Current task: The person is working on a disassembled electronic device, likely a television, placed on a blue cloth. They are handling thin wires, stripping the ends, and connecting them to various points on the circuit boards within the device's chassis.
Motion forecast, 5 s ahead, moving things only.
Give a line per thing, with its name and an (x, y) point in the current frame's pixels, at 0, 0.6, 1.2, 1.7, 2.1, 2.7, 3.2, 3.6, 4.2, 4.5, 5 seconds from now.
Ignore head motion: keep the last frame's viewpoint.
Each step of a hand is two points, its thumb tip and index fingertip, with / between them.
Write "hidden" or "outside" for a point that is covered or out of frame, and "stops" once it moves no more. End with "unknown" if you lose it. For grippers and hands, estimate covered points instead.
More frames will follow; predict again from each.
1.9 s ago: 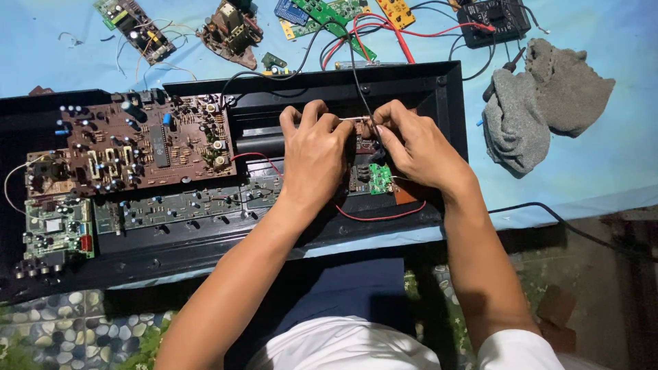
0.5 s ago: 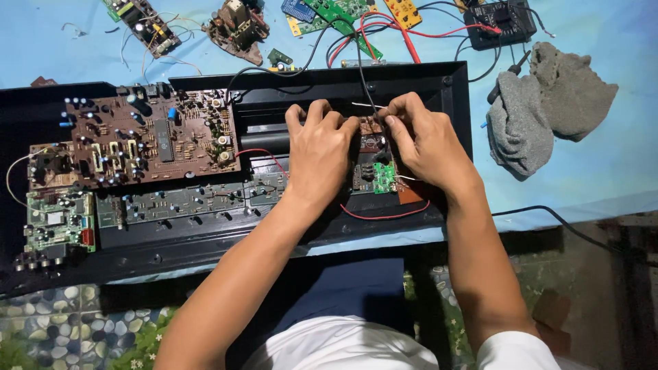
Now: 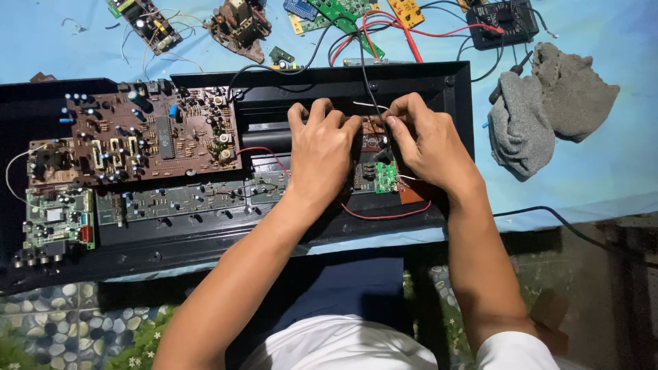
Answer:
short white wire: (371, 106) (466, 78) (395, 226) (386, 240) (386, 237) (381, 242) (386, 259) (400, 224) (434, 148) (447, 120) (429, 101)
left hand: (355, 125)/(360, 124) (360, 123)/(369, 106) (385, 224)/(389, 188) (364, 243)/(364, 236) (346, 246)/(349, 237) (360, 260)/(363, 251) (376, 271)/(378, 262) (384, 273)/(392, 259) (368, 259)/(374, 247) (348, 249)/(352, 236) (327, 225)/(330, 211)
right hand: (393, 122)/(391, 117) (455, 100)/(454, 96) (413, 237)/(412, 227) (408, 244)/(407, 235) (418, 237)/(418, 227) (403, 245)/(402, 233) (401, 264)/(395, 252) (401, 258)/(403, 244) (433, 183)/(438, 165) (432, 150)/(439, 131) (423, 136)/(424, 128)

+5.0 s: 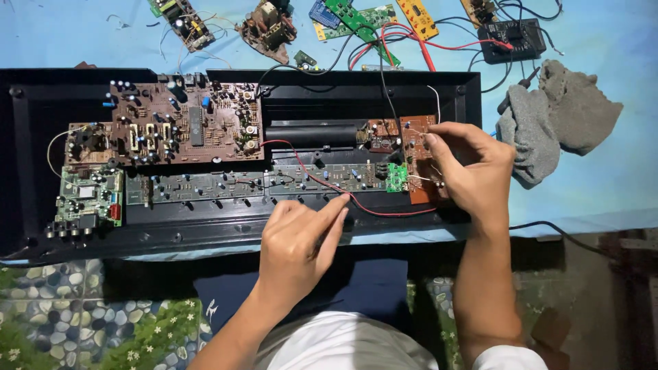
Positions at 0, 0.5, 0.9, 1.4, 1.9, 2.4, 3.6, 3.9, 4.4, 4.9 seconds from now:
short white wire: (438, 106) (437, 121) (428, 134) (427, 159) (422, 165) (445, 145) (411, 175) (401, 187) (388, 196) (402, 193)
left hand: (343, 210)/(348, 196) (363, 190)/(360, 166) (375, 183)/(376, 162) (371, 169)/(370, 148) (374, 172)/(374, 154) (372, 175)/(383, 154) (353, 194)/(361, 183) (372, 202)/(369, 173) (372, 207)/(375, 187) (367, 208)/(373, 198)
right hand: (432, 138)/(433, 131) (428, 150)/(431, 143) (435, 167)/(439, 158) (451, 188)/(451, 178) (452, 193)/(453, 184) (456, 171)/(457, 162) (419, 181)/(418, 181) (412, 184)/(409, 187) (404, 200)/(403, 195) (418, 200)/(420, 192)

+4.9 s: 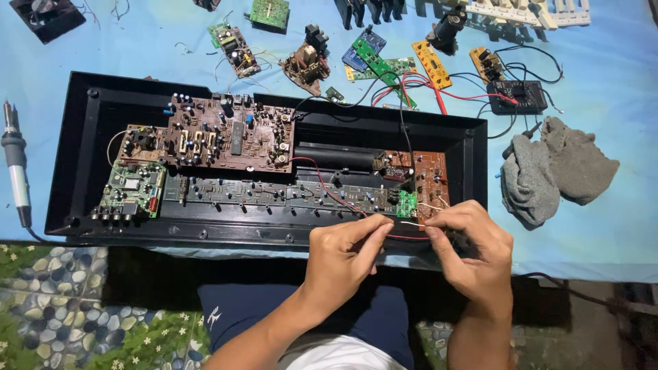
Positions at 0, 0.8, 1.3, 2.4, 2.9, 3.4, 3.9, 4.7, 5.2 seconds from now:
short white wire: (414, 224) (407, 229) (428, 204) (418, 166) hidden hidden hidden hidden hidden
left hand: (385, 231)/(391, 224) (388, 234)/(394, 232) (386, 222)/(393, 209) (420, 207)/(391, 175) (431, 208)/(398, 173) (427, 207)/(393, 173) (430, 206)/(393, 174) stops
right hand: (428, 232)/(431, 224) (418, 237)/(420, 229) (438, 206)/(439, 205) (423, 168)/(422, 167) (418, 172)/(414, 168) (415, 174)/(413, 170) (418, 167)/(415, 164) stops

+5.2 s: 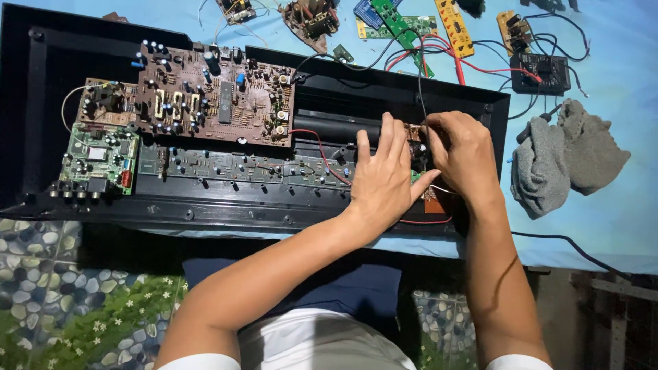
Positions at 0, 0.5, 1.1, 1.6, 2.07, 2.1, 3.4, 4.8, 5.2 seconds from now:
right hand: (429, 128)/(426, 126) (425, 127)/(424, 125) (422, 126)/(422, 124) (422, 124)/(421, 123) (420, 126)/(421, 125) (420, 126)/(421, 125) (422, 124)/(419, 122) (460, 124)/(455, 113) (456, 141)/(452, 132)

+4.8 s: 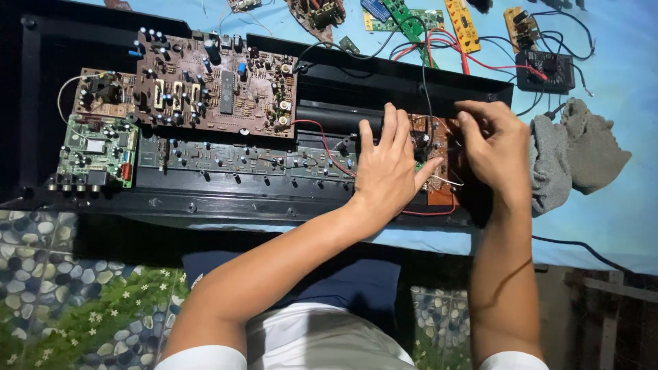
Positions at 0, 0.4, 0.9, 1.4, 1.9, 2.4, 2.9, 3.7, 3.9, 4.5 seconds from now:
short white wire: (445, 124) (444, 125) (443, 118) (440, 116) (431, 117) (427, 118) hidden hidden hidden (480, 111)
left hand: (442, 160)/(400, 129) (443, 159)/(400, 130) (443, 159)/(399, 131) (442, 158)/(401, 127) (442, 158)/(401, 125) (442, 156)/(401, 124) (443, 158)/(401, 125) (459, 190)/(419, 150) (439, 209)/(411, 169) (400, 205)/(387, 149)
right hand: (463, 119)/(457, 107) (457, 136)/(454, 126) (453, 128)/(457, 127) (450, 124)/(457, 120) (443, 122)/(445, 121) (443, 120)/(446, 113) (443, 122)/(446, 125) (442, 128)/(450, 113) (444, 117)/(455, 116) (498, 126)/(510, 115)

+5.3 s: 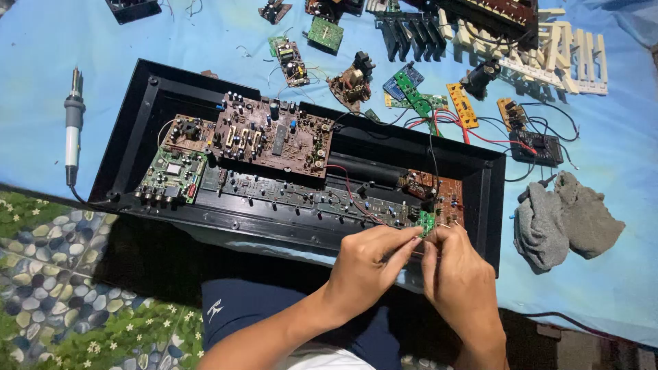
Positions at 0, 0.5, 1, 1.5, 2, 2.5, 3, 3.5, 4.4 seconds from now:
short white wire: (423, 237) (420, 242) (418, 247) (410, 262) (408, 262) (410, 206) (409, 206) (408, 204) (419, 210)
left hand: (412, 247)/(417, 232) (407, 250)/(416, 239) (397, 252)/(401, 241) (396, 262)/(398, 259) (399, 271)/(402, 259) (390, 257)/(392, 246) (380, 253)/(382, 241) (377, 252)/(380, 242) (375, 254)/(378, 241)
right hand: (430, 247)/(435, 237) (414, 258)/(416, 243) (423, 259)/(424, 253) (417, 272)/(418, 262) (419, 273)/(419, 260) (420, 214)/(420, 197) (416, 212)/(416, 200) (416, 213)/(416, 194) (430, 219)/(430, 206)

